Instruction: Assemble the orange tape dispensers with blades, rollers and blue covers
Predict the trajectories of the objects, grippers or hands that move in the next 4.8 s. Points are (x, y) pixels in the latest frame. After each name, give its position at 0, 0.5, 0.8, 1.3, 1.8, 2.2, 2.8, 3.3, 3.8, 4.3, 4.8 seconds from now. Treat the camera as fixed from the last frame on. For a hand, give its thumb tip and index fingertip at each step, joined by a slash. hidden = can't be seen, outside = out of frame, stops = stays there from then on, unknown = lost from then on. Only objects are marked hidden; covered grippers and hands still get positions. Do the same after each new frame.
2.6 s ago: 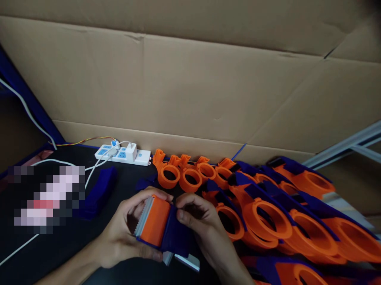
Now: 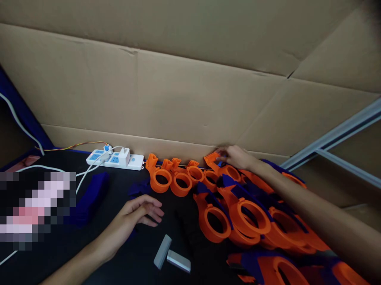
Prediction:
orange dispenser frame: (226, 169) (202, 158) (154, 237) (122, 228) (133, 229) (143, 252) (143, 263) (139, 239) (146, 239) (152, 251) (140, 241)
serrated metal blade: (179, 260) (179, 260) (179, 260) (179, 260) (174, 259) (178, 225) (170, 215) (154, 194) (153, 193) (154, 197) (146, 191)
black roller: hidden hidden hidden hidden hidden hidden hidden hidden hidden (156, 201) (147, 195)
left hand: (153, 202)/(161, 205) (153, 204)/(159, 188) (146, 208)/(157, 191) (131, 187)/(140, 193) (142, 189)/(144, 190) (158, 208)/(160, 204) (164, 223)/(168, 218) (150, 196)/(149, 195) (150, 199)/(152, 197) (157, 208)/(158, 202) (148, 195)/(147, 195)
right hand: (217, 157)/(216, 154) (209, 144)/(207, 135) (166, 197)/(161, 183) (186, 260)/(184, 259) (186, 262)/(182, 268) (186, 225)/(185, 226) (176, 214)/(174, 214) (192, 210)/(183, 213) (177, 205)/(169, 194) (168, 206)/(163, 200) (177, 217)/(159, 211)

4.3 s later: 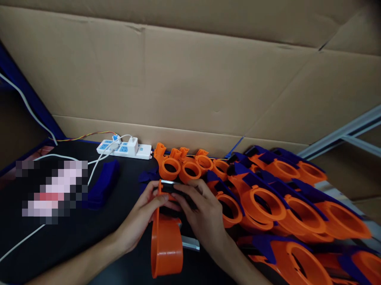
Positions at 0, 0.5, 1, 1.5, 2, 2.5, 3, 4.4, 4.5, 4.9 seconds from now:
orange dispenser frame: (166, 233) (154, 223) (132, 208) (134, 209) (139, 214) (156, 223) (147, 222) (147, 228) stops
serrated metal blade: (167, 182) (158, 177) (153, 173) (148, 171) (144, 168) (154, 176) (153, 172) (152, 177) stops
black roller: (168, 188) (158, 182) (140, 166) (141, 168) (148, 172) (157, 181) (155, 178) (157, 185) stops
small blue side cap: hidden hidden hidden hidden hidden (170, 177) (169, 185) (164, 189) stops
left hand: (169, 194)/(169, 188) (160, 182)/(158, 182) (138, 164)/(148, 171) (139, 165)/(149, 171) (146, 170)/(154, 178) (157, 178)/(163, 180) (153, 176)/(165, 184) (157, 181)/(163, 185) stops
right hand: (180, 192)/(175, 186) (189, 202)/(172, 195) (170, 209)/(162, 196) (154, 202)/(150, 198) (163, 198)/(150, 196) (170, 177)/(163, 171) (170, 191)/(166, 176) (169, 197)/(165, 182) (170, 196)/(165, 182) (169, 193)/(166, 181)

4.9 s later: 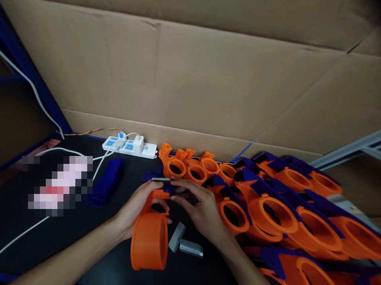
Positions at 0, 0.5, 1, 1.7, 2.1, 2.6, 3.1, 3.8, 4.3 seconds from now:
orange dispenser frame: (151, 230) (153, 229) (155, 229) (159, 229) (160, 228) (180, 227) (161, 213) (174, 213) (155, 206)
serrated metal blade: (161, 179) (161, 179) (161, 180) (162, 179) (163, 179) (170, 175) hidden hidden hidden
black roller: (163, 185) (164, 184) (164, 185) (161, 185) (162, 185) (171, 181) hidden hidden hidden
small blue side cap: (170, 189) (174, 189) (171, 188) (173, 188) (174, 189) (183, 185) (161, 175) (148, 169) (138, 166)
left hand: (163, 183)/(165, 184) (162, 183)/(169, 185) (165, 184)/(165, 184) (170, 188)/(166, 185) (169, 189)/(165, 186) (164, 185)/(175, 175) (157, 178)/(160, 163) (150, 166)/(165, 166) (142, 161)/(158, 164)
right hand: (174, 195)/(171, 183) (178, 193)/(172, 178) (174, 196)/(169, 180) (178, 197)/(173, 178) (181, 200)/(174, 181) (186, 194)/(181, 173) (163, 223)/(161, 202) (176, 198)/(161, 205) (168, 204)/(159, 206)

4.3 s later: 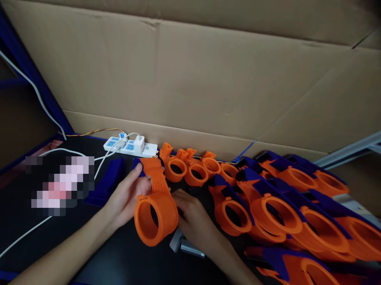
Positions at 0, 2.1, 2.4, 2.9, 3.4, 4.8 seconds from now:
orange dispenser frame: (155, 206) hidden (137, 261) (159, 205) (161, 205) (167, 216)
serrated metal blade: hidden hidden (161, 201) hidden hidden (155, 208)
small blue side cap: (139, 166) hidden (142, 215) (136, 171) (142, 176) (157, 235)
blue plastic cover: (108, 180) (108, 180) (130, 170) (162, 188) (164, 186) (191, 233)
right hand: (168, 204)/(159, 205) (124, 170)/(130, 172) (142, 162)/(146, 169) (188, 191)/(179, 179) (182, 196)/(175, 183) (188, 205)/(193, 203)

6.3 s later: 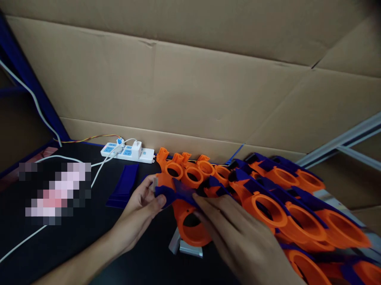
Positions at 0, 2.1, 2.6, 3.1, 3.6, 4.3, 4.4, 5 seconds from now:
orange dispenser frame: (187, 212) (232, 169) hidden hidden hidden hidden hidden hidden
blue plastic cover: (186, 194) (226, 162) hidden hidden hidden hidden hidden hidden
orange dispenser frame: (222, 174) (222, 174) (222, 174) (221, 173) (222, 169) (224, 171) (223, 171) (223, 165)
left hand: (163, 192)/(164, 177) (171, 197)/(181, 197) (172, 198)/(182, 198) (174, 200)/(183, 200) (174, 200)/(184, 200) (176, 202)/(184, 203) stops
right hand: (215, 215)/(193, 198) (233, 163)/(231, 159) (223, 170)/(217, 168) (223, 166)/(218, 168) (222, 160)/(220, 161) (230, 165)/(229, 167) (230, 165)/(228, 166) (223, 157)/(220, 157)

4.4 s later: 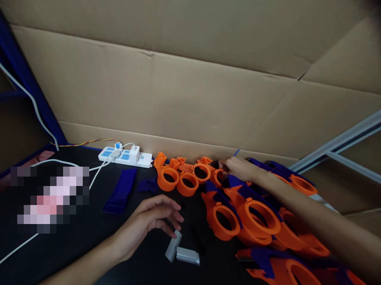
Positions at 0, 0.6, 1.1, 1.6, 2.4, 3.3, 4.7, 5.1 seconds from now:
orange dispenser frame: (218, 176) (217, 170) (215, 159) (214, 151) (173, 175) (149, 239) (148, 230) (144, 230)
orange dispenser frame: (201, 169) (198, 168) (198, 167) (199, 155) hidden (185, 164) stops
assembled orange and blue tape dispenser: (254, 212) (254, 212) (236, 196) (229, 187) (230, 195) (236, 174) (216, 177) (216, 177)
left hand: (172, 207)/(180, 208) (172, 208)/(180, 209) (172, 209)/(181, 210) (171, 208)/(180, 207) (151, 183)/(155, 170) (157, 187)/(158, 187) (150, 183)/(154, 187) (151, 182)/(154, 186)
right hand: (226, 170)/(224, 171) (219, 162)/(216, 162) (214, 151)/(212, 154) (215, 145)/(208, 144) (184, 164)/(178, 162) (235, 167)/(230, 162) (192, 209)/(193, 210) (185, 261)/(188, 255)

